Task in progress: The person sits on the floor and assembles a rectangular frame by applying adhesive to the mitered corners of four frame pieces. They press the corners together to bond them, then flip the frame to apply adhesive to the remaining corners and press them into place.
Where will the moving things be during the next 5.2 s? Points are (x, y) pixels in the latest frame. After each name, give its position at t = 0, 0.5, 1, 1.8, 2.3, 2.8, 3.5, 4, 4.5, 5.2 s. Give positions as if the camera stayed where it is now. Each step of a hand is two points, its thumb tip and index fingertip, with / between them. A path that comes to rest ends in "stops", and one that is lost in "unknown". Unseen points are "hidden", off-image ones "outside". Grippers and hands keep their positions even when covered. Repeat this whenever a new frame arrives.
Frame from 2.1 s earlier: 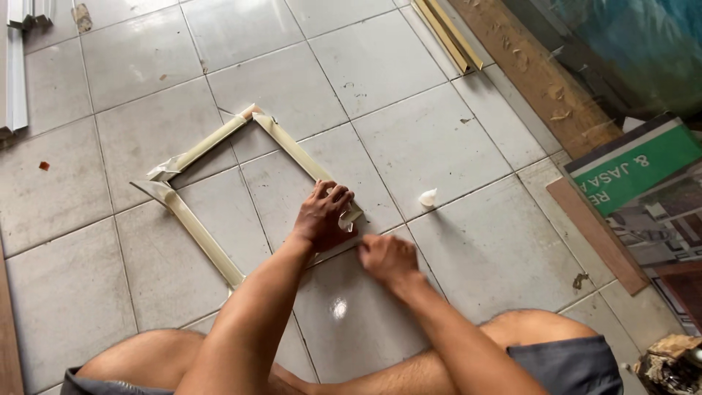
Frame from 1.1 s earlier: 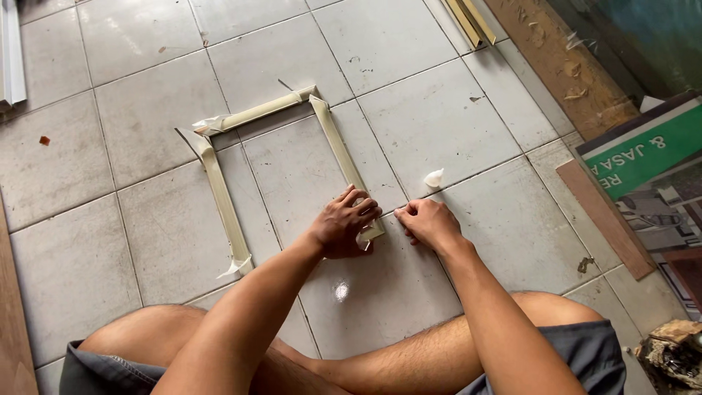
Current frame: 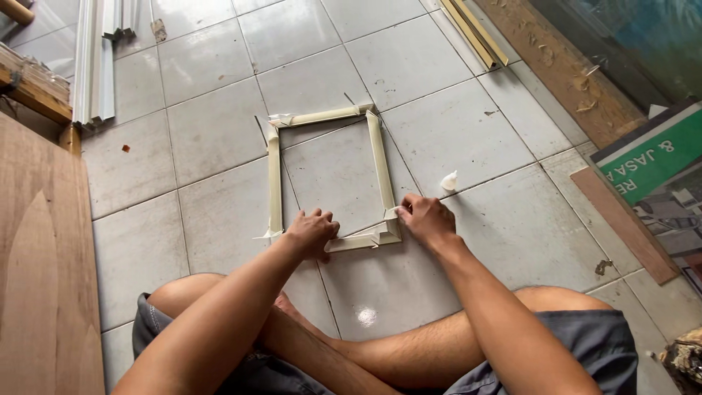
rectangular picture frame with taped corners: (330, 179) (332, 175) (338, 172) (492, 54) (494, 132) (488, 145) (484, 171) (492, 200) (490, 239) (495, 253)
small white glue bottle: (449, 182) (449, 182) (449, 182) (449, 182) (449, 182) (449, 182) (449, 182) (449, 182) (447, 183) (410, 229)
left hand: (327, 263)/(332, 233) (316, 245)/(333, 230) (297, 234)/(323, 219) (323, 153)/(304, 114) (381, 214)/(370, 147) (376, 211)/(373, 156) (375, 210)/(372, 186) (376, 215)/(372, 195) (385, 225)/(387, 208) (379, 227)/(386, 210)
right hand: (398, 211)/(402, 213) (398, 190)/(402, 196) (391, 192)/(386, 197) (406, 182)/(408, 172) (389, 211)/(394, 199) (384, 216)/(388, 205) (382, 223)/(382, 212) (479, 196)/(475, 174) (442, 186)/(450, 179) (406, 235)/(407, 233)

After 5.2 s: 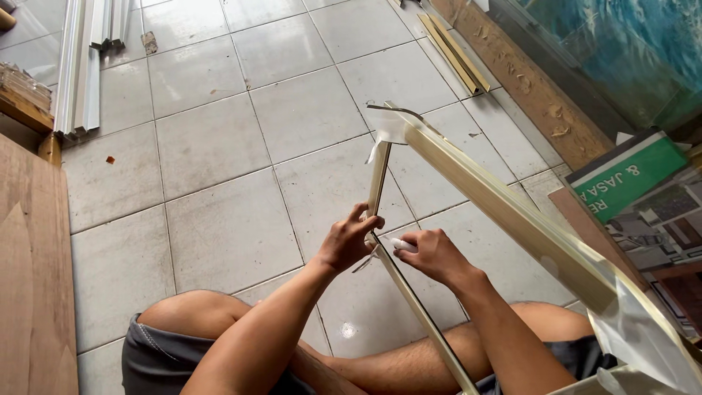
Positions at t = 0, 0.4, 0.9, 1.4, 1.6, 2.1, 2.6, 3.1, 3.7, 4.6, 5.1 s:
rectangular picture frame with taped corners: (483, 269) (486, 268) (486, 268) (486, 267) (486, 267) (487, 267) (488, 266) (488, 265) (489, 265) (455, 162) (450, 126)
small white glue bottle: (404, 246) (397, 242) (396, 240) (395, 238) (395, 239) (394, 239) (394, 239) (394, 238) (394, 239) (452, 218) hidden
left hand: (371, 244)/(378, 227) (372, 243)/(379, 229) (372, 244)/(379, 229) (372, 243)/(380, 229) (372, 243)/(379, 230) (373, 244)/(379, 230) (373, 243)/(379, 230) (373, 244)/(379, 230) (375, 244)/(380, 231) (364, 219)/(356, 201) (377, 218)/(363, 187)
right hand: (399, 252)/(399, 249) (387, 248)/(391, 248) (384, 245)/(388, 244) (387, 243)/(389, 242) (386, 243)/(388, 242) (386, 242)/(388, 244) (387, 242)/(390, 246) (388, 241)/(390, 247) (387, 242)/(389, 247) (455, 226)/(462, 203) (397, 222)/(393, 212)

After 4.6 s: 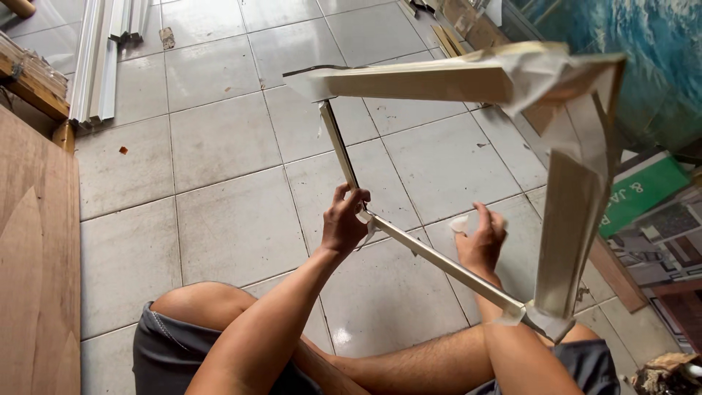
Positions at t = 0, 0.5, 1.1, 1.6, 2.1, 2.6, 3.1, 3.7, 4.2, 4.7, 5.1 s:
rectangular picture frame with taped corners: (466, 170) (465, 135) (452, 123) (452, 127) (444, 131) (431, 141) (423, 150) (421, 149) (421, 148) stops
left hand: (373, 221)/(367, 203) (387, 220)/(376, 190) (378, 196)/(371, 196) (381, 200)/(373, 202) (382, 203)/(373, 204) (386, 201)/(376, 207) (386, 208)/(374, 214) stops
right hand: (462, 233)/(470, 211) (409, 224)/(405, 215) (450, 206)/(438, 207) (452, 204)/(441, 207) (450, 202)/(442, 205) (445, 203)/(439, 206) (439, 208)/(434, 211) stops

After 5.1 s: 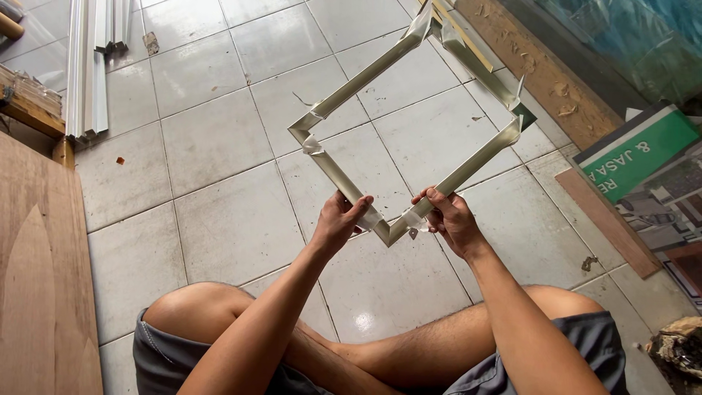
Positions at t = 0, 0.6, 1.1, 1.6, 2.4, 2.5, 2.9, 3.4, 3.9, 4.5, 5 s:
rectangular picture frame with taped corners: (409, 125) (408, 124) (409, 123) (409, 124) (410, 123) (410, 123) (412, 122) (434, 106) (474, 96) (450, 89) (384, 102)
left hand: (371, 197)/(361, 203) (371, 197)/(361, 204) (372, 198)/(361, 206) (372, 198)/(361, 205) (371, 197)/(360, 204) (372, 197)/(361, 205) (371, 195)/(360, 202) (360, 174)/(337, 170) (397, 214)/(401, 184) (403, 214)/(397, 192) (384, 208)/(380, 181)
right hand: (429, 192)/(423, 194) (429, 194)/(423, 195) (428, 194)/(423, 195) (428, 193)/(423, 195) (429, 193)/(423, 194) (428, 193)/(424, 194) (428, 192)/(424, 193) (435, 180)/(426, 184) (400, 197)/(405, 187) (385, 203)/(400, 193) (472, 188)/(475, 174)

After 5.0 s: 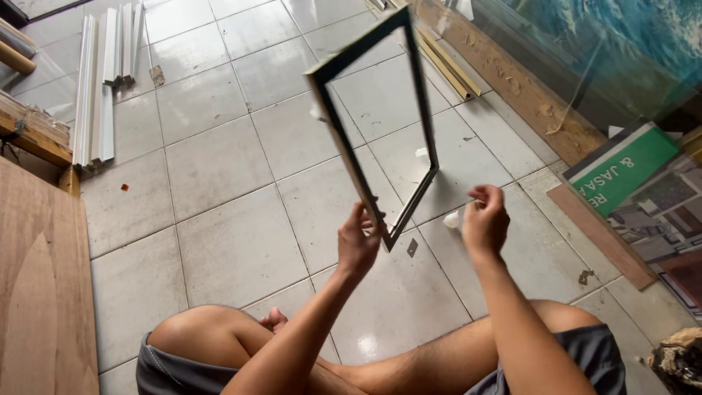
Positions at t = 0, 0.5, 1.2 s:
rectangular picture frame with taped corners: (378, 126) (343, 158) (349, 175)
small white glue bottle: (451, 221) (447, 209) (398, 242)
left hand: (382, 225)/(377, 200) (364, 217)/(350, 201) (360, 222)/(347, 211)
right hand: (467, 204)/(469, 191) (435, 216)/(437, 213) (392, 244)/(398, 247)

